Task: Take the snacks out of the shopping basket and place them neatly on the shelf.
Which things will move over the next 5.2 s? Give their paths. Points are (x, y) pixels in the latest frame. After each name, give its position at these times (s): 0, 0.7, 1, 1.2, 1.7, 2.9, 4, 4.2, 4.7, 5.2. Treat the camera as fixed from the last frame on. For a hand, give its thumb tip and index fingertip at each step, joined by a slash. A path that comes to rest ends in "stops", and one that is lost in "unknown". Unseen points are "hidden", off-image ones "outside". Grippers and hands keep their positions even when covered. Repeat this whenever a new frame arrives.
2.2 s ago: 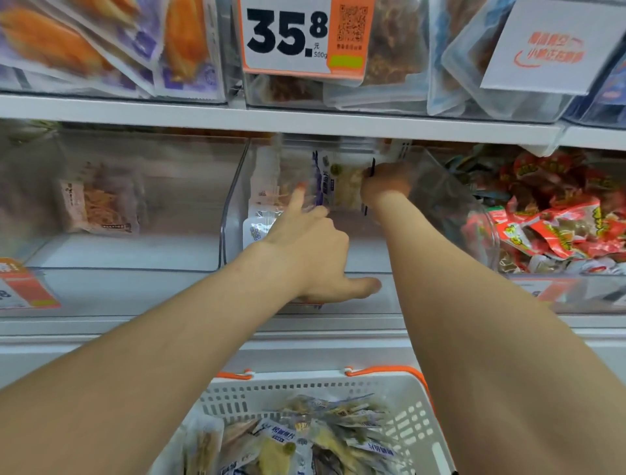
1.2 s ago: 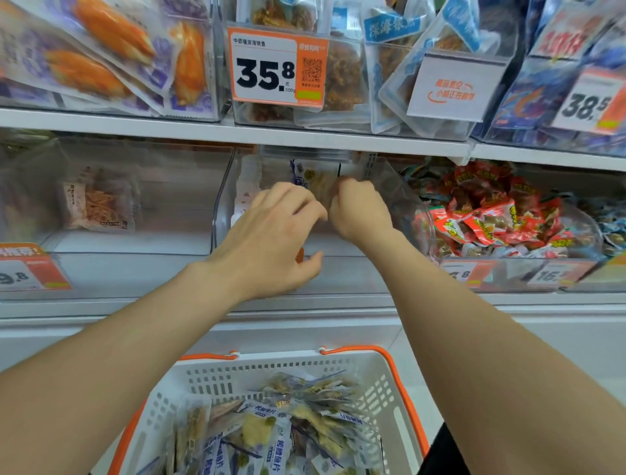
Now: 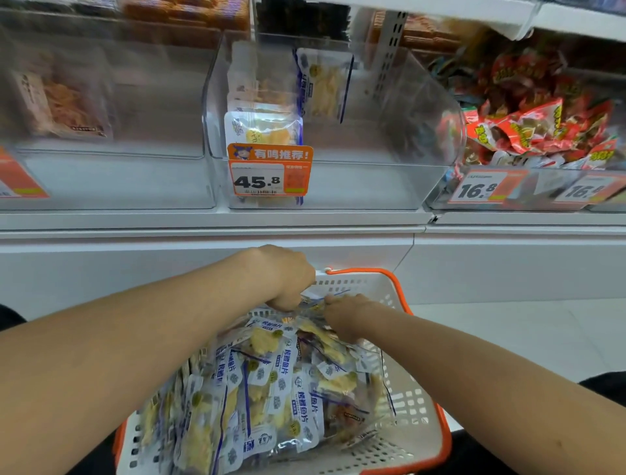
clear fish snack packet with white and blue label: (309, 311) (301, 286) (306, 247) (292, 215) (318, 164) (326, 88) (324, 81) stops
left hand: (289, 284)/(284, 289) (284, 244)/(274, 249) (295, 188)/(298, 185) (275, 167)/(292, 164) (287, 114)/(262, 82) (322, 144)/(294, 147) (343, 186)/(331, 184) (311, 267)/(300, 265) (253, 305)/(267, 295) (261, 324)/(283, 314)
right hand: (347, 328)/(330, 315) (331, 244)/(315, 230) (302, 206)/(314, 192) (275, 233)/(277, 177) (332, 158)/(321, 142) (351, 79)/(353, 94) (348, 78)/(336, 84) (344, 126)/(353, 138) (335, 262)/(338, 267) (324, 266)/(331, 268)

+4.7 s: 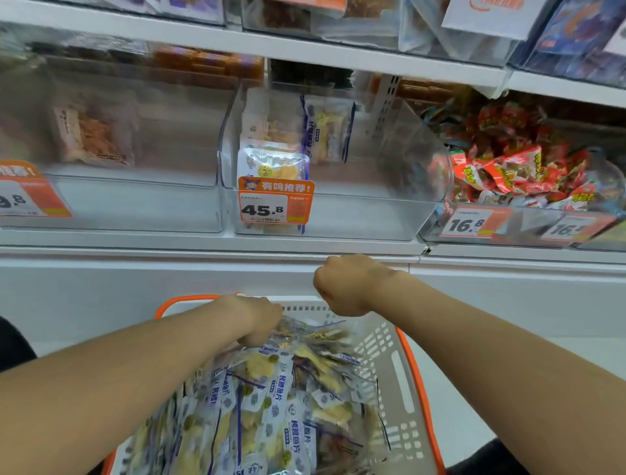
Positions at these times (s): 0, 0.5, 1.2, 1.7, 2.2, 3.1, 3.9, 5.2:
clear fish snack packet with white and blue label: hidden (296, 337) (291, 310) (302, 251) (356, 143) (328, 131) stops
clear fish snack packet with white and blue label: (200, 362) (200, 362) (200, 362) (200, 362) (200, 362) (200, 362) (200, 362) (247, 329)
left hand: (251, 328)/(265, 319) (258, 348)/(280, 339) (289, 259)/(303, 265) (270, 189)/(258, 217) (305, 161)/(312, 155) (331, 180)/(297, 189) (316, 256)/(293, 263) (231, 281)/(258, 294)
right hand: (332, 288)/(335, 293) (321, 292)/(329, 294) (308, 308)/(306, 280) (297, 246)/(292, 237) (387, 137)/(380, 138) (344, 135)/(364, 122) (341, 185)/(335, 198) (291, 303)/(309, 312)

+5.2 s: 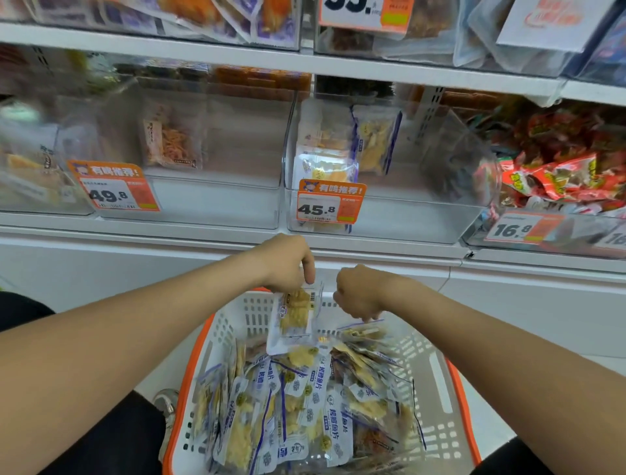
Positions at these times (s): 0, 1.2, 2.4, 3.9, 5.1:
clear fish snack packet with white and blue label: (294, 317) (356, 246) (384, 143) (374, 141) (374, 141)
left hand: (287, 271)/(310, 284) (362, 223)/(360, 222) (356, 206)/(356, 195) (374, 226)/(365, 226) (318, 333)/(319, 334)
right hand: (338, 295)/(354, 304) (359, 221)/(367, 217) (410, 136)/(409, 141) (388, 144)/(384, 147) (329, 363)/(345, 354)

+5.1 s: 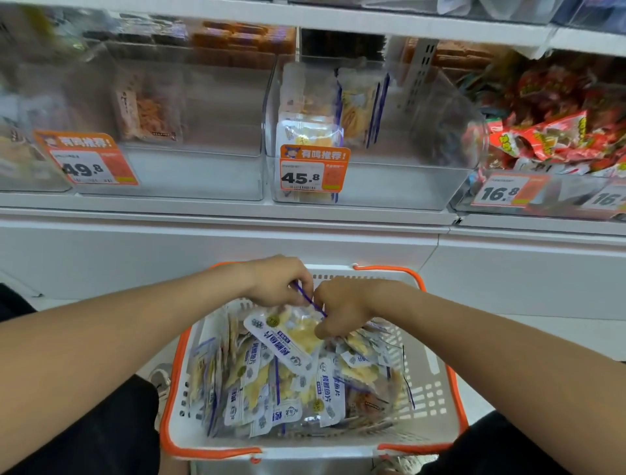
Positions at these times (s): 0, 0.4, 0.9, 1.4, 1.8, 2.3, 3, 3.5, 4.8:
clear fish snack packet with white and blue label: (289, 331) (321, 241) (376, 105) (372, 107) (363, 110) (362, 111) (364, 114) (364, 110) (360, 106)
left hand: (306, 301)/(307, 303) (332, 161)/(321, 168) (340, 134)/(335, 134) (358, 165)/(332, 153) (357, 164)/(330, 156) (356, 164)/(331, 156) (357, 163)/(332, 154) (357, 163)/(331, 157) (361, 158)/(350, 146)
right hand: (317, 329)/(333, 320) (337, 209)/(346, 220) (403, 107)/(405, 113) (394, 107)/(391, 108) (354, 116)/(376, 110) (345, 126)/(368, 112) (373, 118)/(382, 123) (341, 127)/(376, 120) (381, 102)/(379, 104)

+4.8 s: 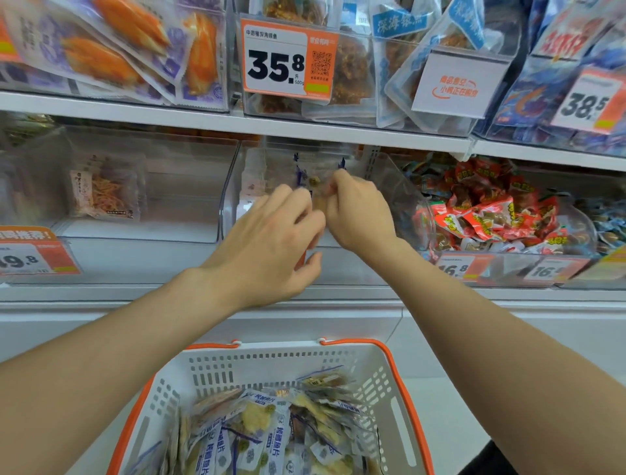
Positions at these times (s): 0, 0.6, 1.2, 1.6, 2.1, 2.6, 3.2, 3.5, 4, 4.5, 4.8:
clear fish snack packet with white and blue label: hidden hidden outside outside (266, 389) (299, 332) (350, 189) (331, 191) (323, 190) stops
left hand: (317, 254)/(306, 242) (249, 457)/(263, 464) outside (259, 444)/(260, 451) (280, 337)/(277, 342) (288, 304)/(294, 299) (294, 270)/(296, 238) (285, 255)/(297, 215) (285, 250)/(293, 233) (282, 250)/(293, 234) (278, 264)/(295, 240)
right hand: (336, 194)/(334, 193) (304, 400)/(310, 402) (290, 452)/(286, 447) (305, 446)/(300, 441) (280, 366)/(285, 365) (312, 325)/(307, 320) (374, 185)/(376, 183) (351, 196)/(348, 192) (344, 197)/(347, 196) (330, 207)/(345, 192) (337, 198)/(330, 192)

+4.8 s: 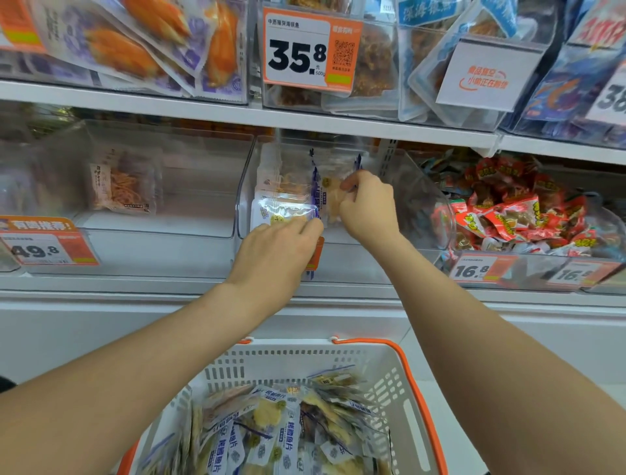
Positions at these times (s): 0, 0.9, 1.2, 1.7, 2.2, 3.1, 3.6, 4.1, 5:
clear fish snack packet with white and blue label: hidden hidden (258, 412) (277, 358) (321, 298) (359, 216) (348, 202) (339, 196) (338, 193)
left hand: (293, 260)/(311, 235) (211, 446)/(213, 450) (249, 412)/(245, 406) (262, 335)/(267, 334) (299, 292)/(299, 284) (301, 232)/(332, 215) (315, 252)/(304, 239) stops
right hand: (353, 194)/(346, 188) (305, 393)/(304, 397) (307, 394)/(308, 392) (295, 340)/(299, 320) (343, 239)/(336, 258) (373, 206)/(366, 213) (371, 200)/(371, 199) (355, 201)/(365, 195) (345, 209)/(341, 214)

